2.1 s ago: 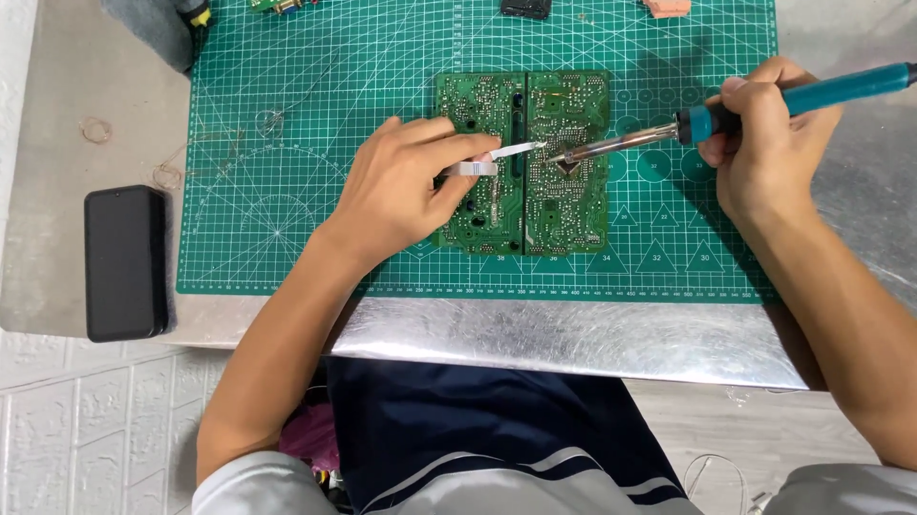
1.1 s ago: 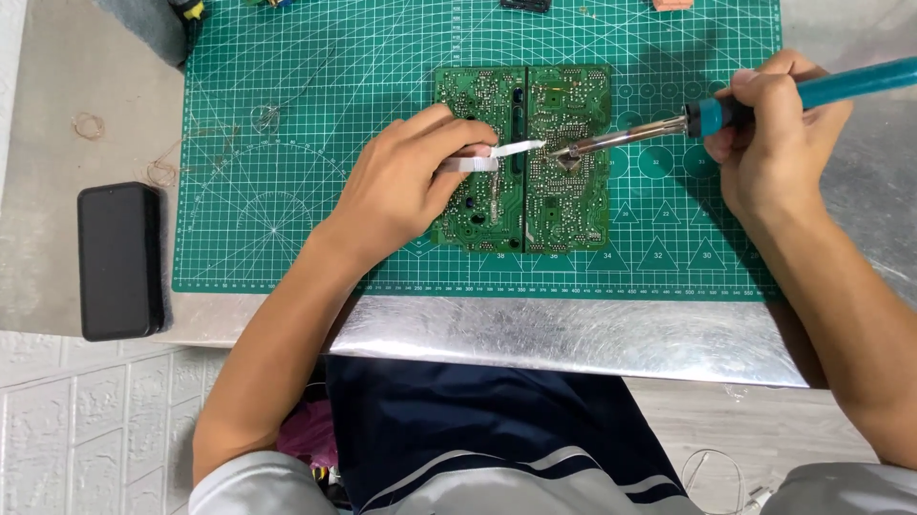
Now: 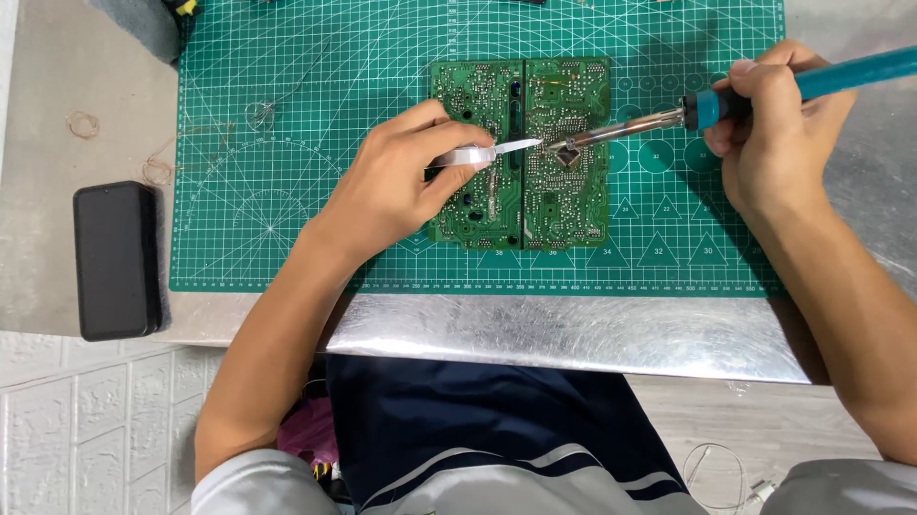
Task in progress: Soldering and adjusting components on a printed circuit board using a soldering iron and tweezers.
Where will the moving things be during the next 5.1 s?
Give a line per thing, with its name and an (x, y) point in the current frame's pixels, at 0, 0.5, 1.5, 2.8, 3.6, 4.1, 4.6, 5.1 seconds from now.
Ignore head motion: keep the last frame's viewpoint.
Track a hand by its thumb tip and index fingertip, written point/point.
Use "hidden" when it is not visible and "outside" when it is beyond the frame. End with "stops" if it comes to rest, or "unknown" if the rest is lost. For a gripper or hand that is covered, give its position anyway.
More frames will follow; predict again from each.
metal nail clipper with fold-out file: (476, 153) (475, 157) (465, 154) (370, 141) stops
left hand: (477, 165)/(491, 148) (477, 170)/(490, 153) (477, 164)/(486, 141) (510, 224)/(534, 130) (522, 217)/(536, 129) (523, 213)/(537, 133) stops

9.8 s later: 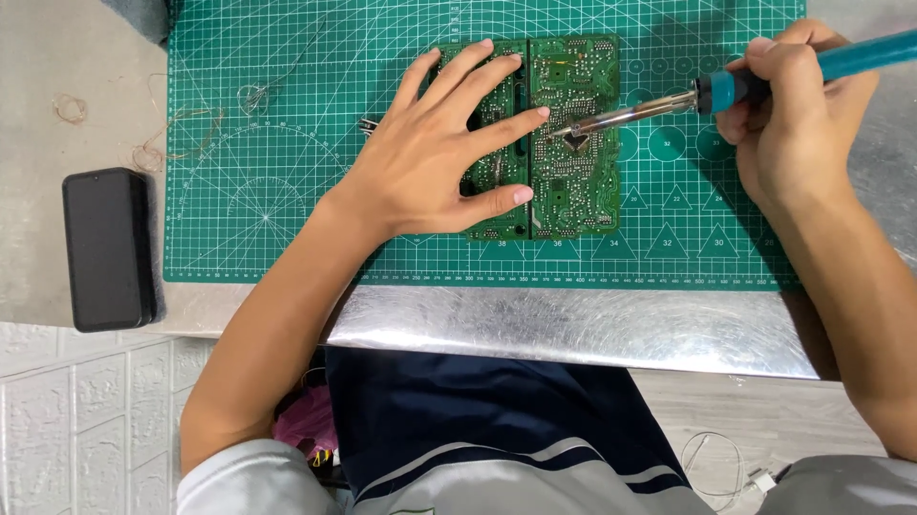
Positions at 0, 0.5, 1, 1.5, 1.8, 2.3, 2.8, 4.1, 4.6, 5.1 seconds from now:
left hand: (529, 192)/(544, 118) (529, 193)/(544, 117) (528, 193)/(544, 117) (527, 188)/(540, 114) (513, 122)/(495, 124) (526, 178)/(524, 73) (527, 184)/(541, 109) (527, 184)/(544, 116) (518, 173)/(536, 99) outside/(159, 7)
right hand: (755, 46)/(776, 84) (757, 45)/(775, 83) (759, 46)/(776, 81) (765, 45)/(783, 81) (767, 44)/(785, 82) (766, 47)/(784, 88) (753, 48)/(769, 89) (748, 51)/(758, 87) (763, 47)/(774, 83) (764, 49)/(774, 88)

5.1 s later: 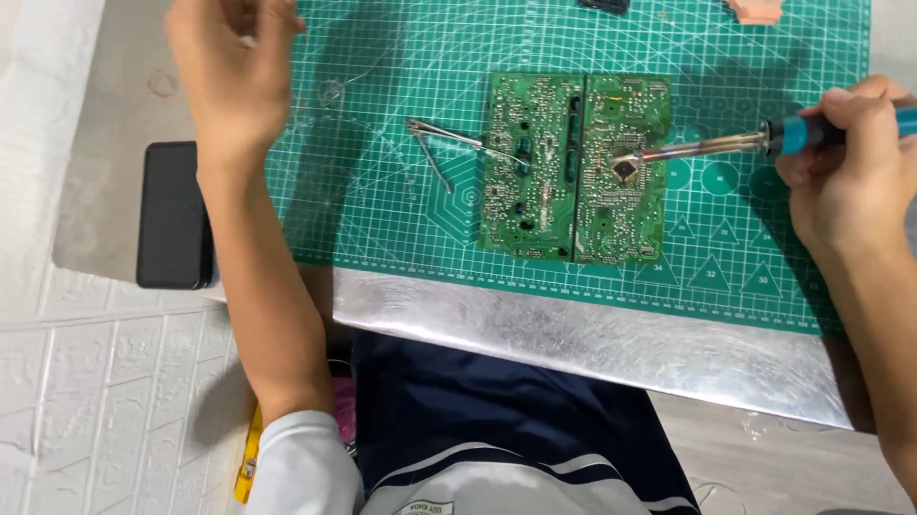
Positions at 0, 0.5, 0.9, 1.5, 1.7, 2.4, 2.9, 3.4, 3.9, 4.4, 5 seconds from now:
teal soldering iron: (787, 136) (783, 135) (782, 137) (775, 136) (771, 137) (770, 139) stops
coil of solder wire: (331, 93) (335, 80) (428, 56) (556, 136) (562, 147) (574, 148) (575, 149) (576, 149) (575, 149) (575, 149) (557, 128)
left hand: outside (329, 70)/(333, 81) (420, 57)/(452, 50) (512, 114)/(524, 131) (509, 121)/(536, 138) (516, 116)/(544, 136) (513, 112)/(544, 137) (514, 114)/(546, 136) (512, 118)/(542, 140) (517, 116)/(540, 142) (526, 112)/(519, 121)
right hand: (833, 97)/(839, 134) (831, 93)/(845, 128) (832, 92)/(847, 134) (824, 94)/(832, 132) (822, 95)/(828, 131) (818, 93)/(826, 133) (817, 93)/(824, 132) (815, 94)/(825, 130) (818, 94)/(825, 131) (816, 94)/(823, 131) (810, 95)/(817, 129)

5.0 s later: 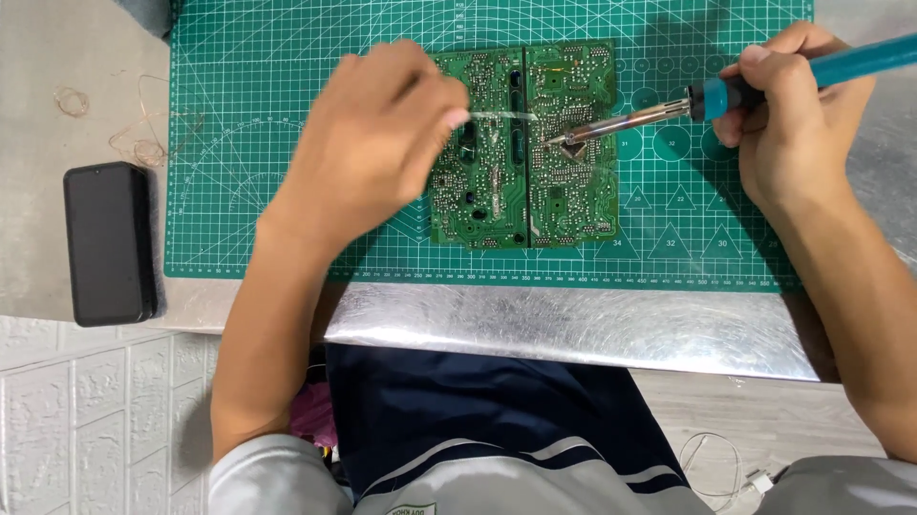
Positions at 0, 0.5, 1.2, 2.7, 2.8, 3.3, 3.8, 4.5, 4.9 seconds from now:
coil of solder wire: (481, 116) (336, 45) (290, 75) stops
left hand: (449, 101)/(443, 111) (348, 36)/(352, 46) (502, 157)/(508, 112) (522, 190)/(540, 129) (522, 190)/(540, 129) (524, 191)/(542, 130) (524, 191)/(542, 130) (522, 189)/(540, 128) (518, 180)/(533, 114)

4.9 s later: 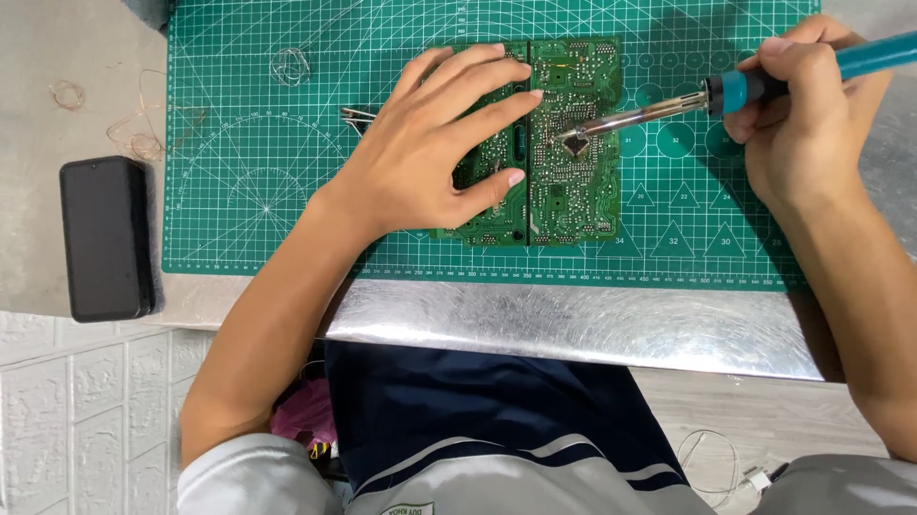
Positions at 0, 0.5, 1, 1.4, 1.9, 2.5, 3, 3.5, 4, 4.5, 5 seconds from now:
metal nail clipper with fold-out file: (361, 117) (361, 117) (361, 117) (361, 117) (361, 117) (361, 117) (361, 117) (392, 133) (452, 128) stops
left hand: (522, 173)/(537, 106) (518, 163)/(545, 96) (518, 163)/(547, 89) (516, 163)/(549, 88) (516, 164)/(550, 88) (516, 164)/(550, 87) (514, 157)/(542, 82) (395, 150)/(397, 135) (467, 129)/(491, 116) (477, 130)/(493, 121) (497, 204)/(488, 103)
right hand: (772, 47)/(777, 73) (770, 46)/(778, 79) (766, 48)/(775, 78) (768, 48)/(773, 74) (765, 48)/(774, 79) (788, 45)/(797, 67) (786, 43)/(798, 69) (788, 41)/(799, 67) (780, 40)/(791, 72) stops

